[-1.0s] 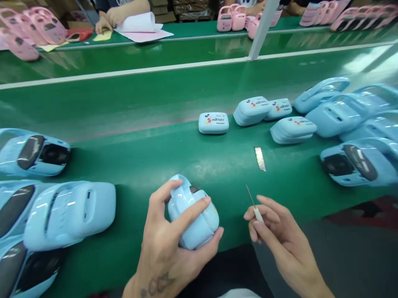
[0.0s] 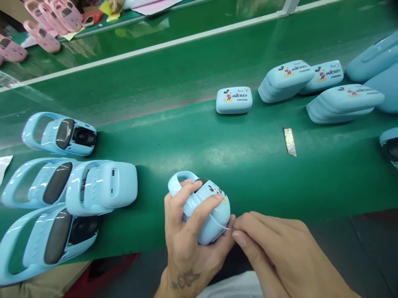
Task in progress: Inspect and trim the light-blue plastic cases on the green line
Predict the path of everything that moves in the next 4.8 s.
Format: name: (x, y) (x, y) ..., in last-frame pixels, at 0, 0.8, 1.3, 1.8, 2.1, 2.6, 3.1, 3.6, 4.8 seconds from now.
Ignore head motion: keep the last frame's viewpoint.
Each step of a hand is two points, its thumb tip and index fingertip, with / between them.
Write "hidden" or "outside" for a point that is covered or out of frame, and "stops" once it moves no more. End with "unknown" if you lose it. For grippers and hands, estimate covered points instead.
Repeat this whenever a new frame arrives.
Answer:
light-blue Mickey case with handle: (202, 209) (207, 208) (207, 208) (206, 207) (202, 207) (203, 205) (206, 203) (218, 189) (220, 190)
thin white-handled screwdriver: (231, 229) (237, 219) (235, 216) (235, 217) hidden hidden hidden (257, 177) (235, 176)
left hand: (222, 214)/(220, 200) (224, 219)/(227, 193) (224, 213)/(228, 195) (224, 221)/(226, 188) (220, 214)/(219, 194) (222, 215)/(221, 197) (230, 215)/(225, 196) (235, 222)/(233, 185) (233, 186)/(226, 166)
right hand: (238, 231)/(242, 252) (247, 222)/(259, 253) (245, 221)/(258, 249) (240, 218)/(259, 250) (235, 221)/(256, 259) (240, 229)/(242, 259) (248, 233)/(254, 266) (227, 210)/(227, 157) (248, 181)/(230, 180)

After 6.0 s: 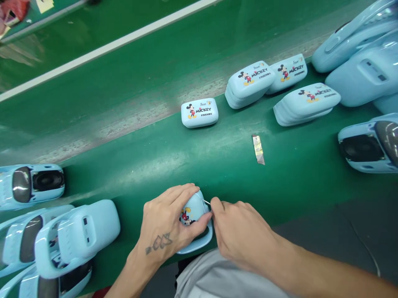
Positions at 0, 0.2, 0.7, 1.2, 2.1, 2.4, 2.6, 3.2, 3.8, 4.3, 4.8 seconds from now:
light-blue Mickey case with handle: (195, 220) (197, 221) (198, 217) (197, 215) (196, 215) (195, 218) (196, 225) (160, 264) hidden (115, 255) (94, 228)
thin white-handled screwdriver: (208, 204) (207, 203) (206, 203) (205, 202) (203, 201) (202, 199) (203, 197) (225, 124) stops
left hand: (205, 212)/(200, 192) (206, 211)/(200, 191) (203, 209)/(200, 192) (203, 210)/(197, 191) (200, 208)/(199, 192) (200, 210)/(199, 192) (200, 207)/(198, 192) (204, 210)/(180, 177) (196, 204)/(181, 173) (181, 204)/(157, 179) (160, 192)/(148, 164)
right hand: (223, 221)/(217, 219) (224, 227)/(214, 217) (227, 222)/(216, 221) (226, 224)/(214, 215) (219, 227)/(209, 217) (221, 229)/(208, 215) (220, 224)/(210, 213) (201, 219)/(198, 158) (169, 194)/(170, 178) (179, 175)/(168, 157) (169, 155)/(179, 161)

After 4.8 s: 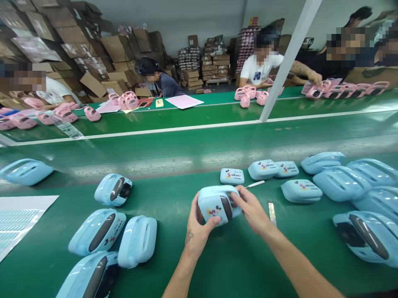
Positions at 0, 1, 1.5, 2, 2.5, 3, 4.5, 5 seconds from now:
light-blue Mickey case with handle: (218, 204) (202, 153) stops
light-blue Mickey case with handle: (137, 240) (137, 240) (137, 240) (135, 241) (176, 193) (194, 188) (200, 201) (203, 198)
light-blue Mickey cover panel: (232, 175) (228, 174) (229, 178) (228, 175) (229, 180) (223, 185) (225, 193) (232, 190)
left hand: (215, 214)/(203, 195) (204, 212)/(208, 208) (151, 279)/(129, 272) (139, 250)/(122, 242) (152, 206)/(169, 188) (193, 191)/(191, 177) (196, 203)/(192, 186) (202, 209)/(197, 187)
right hand: (229, 191)/(228, 198) (231, 188)/(222, 167) (232, 185)/(224, 172) (234, 189)/(220, 175) (235, 183)/(222, 164) (223, 191)/(222, 175) (232, 188)/(220, 189) (239, 185)/(226, 185)

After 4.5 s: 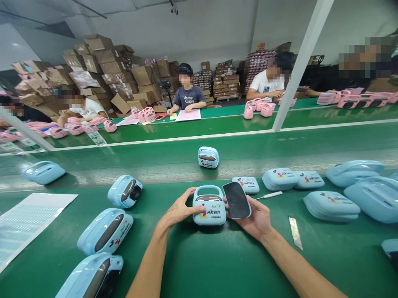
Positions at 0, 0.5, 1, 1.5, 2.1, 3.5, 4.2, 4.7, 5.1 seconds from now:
light-blue Mickey case with handle: (209, 207) (213, 204) (207, 194) (208, 191) (222, 197) (221, 197) (222, 214) (225, 207) (224, 210)
light-blue Mickey cover panel: (237, 200) (244, 197) (253, 189) (248, 180) (247, 185) stops
left hand: (205, 208)/(201, 191) (212, 216)/(206, 192) (195, 194)/(199, 188) (200, 185)/(200, 188) (223, 210)/(211, 186) (227, 215)/(210, 184) (202, 195)/(216, 202) (229, 220)/(220, 193) (231, 221)/(221, 196)
right hand: (245, 195)/(232, 195) (253, 192)/(238, 191) (264, 186)/(247, 183) (249, 190)/(245, 177) (223, 217)/(228, 188) (227, 215)/(237, 188) (215, 228)/(226, 211) (226, 222)/(242, 215) (228, 227)/(241, 217)

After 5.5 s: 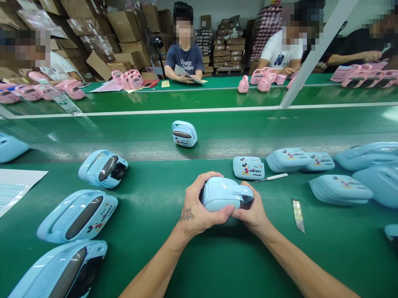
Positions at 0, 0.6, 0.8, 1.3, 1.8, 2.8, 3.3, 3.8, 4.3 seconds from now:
light-blue Mickey case with handle: (226, 195) (235, 198) (254, 221) (259, 224) (263, 228) (267, 234) (266, 232) (262, 232) (267, 246)
thin white-handled screwdriver: (274, 177) (270, 176) (269, 176) (299, 195) (277, 241) hidden hidden (294, 253) (293, 265)
left hand: (234, 209)/(222, 179) (241, 213)/(230, 184) (261, 240)/(252, 202) (270, 248)/(258, 206) (277, 250)/(267, 212) (279, 254)/(275, 221) (278, 252)/(271, 220) (272, 255)/(266, 219) (270, 262)/(272, 241)
right hand: (231, 215)/(243, 201) (267, 177)/(259, 167) (279, 185)/(266, 176) (301, 204)/(290, 202) (276, 243)/(299, 262) (280, 241)/(319, 268) (279, 242)/(308, 263) (301, 255)/(306, 270) (290, 265)/(306, 292)

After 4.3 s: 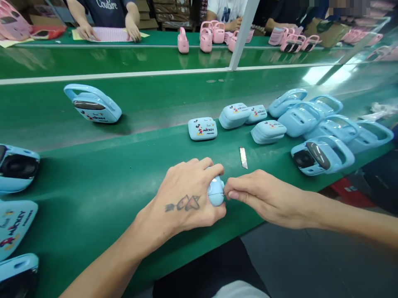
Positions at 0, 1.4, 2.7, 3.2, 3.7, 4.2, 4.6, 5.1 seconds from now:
light-blue Mickey case with handle: (215, 190) (218, 193) (202, 181) (195, 186) (182, 209) (183, 205) (180, 208) (186, 203)
thin white-handled screwdriver: (225, 194) (226, 199) (260, 169) stops
left hand: (217, 201)/(218, 186) (223, 201)/(219, 191) (211, 190)/(206, 166) (202, 173)/(200, 164) (208, 172)/(197, 184) (210, 177)/(210, 187) (208, 174)/(203, 185) (214, 177)/(215, 187)
right hand: (228, 196)/(239, 209) (230, 195)/(248, 211) (230, 175)/(228, 146) (209, 184)/(209, 180) (177, 212)/(193, 211) unknown

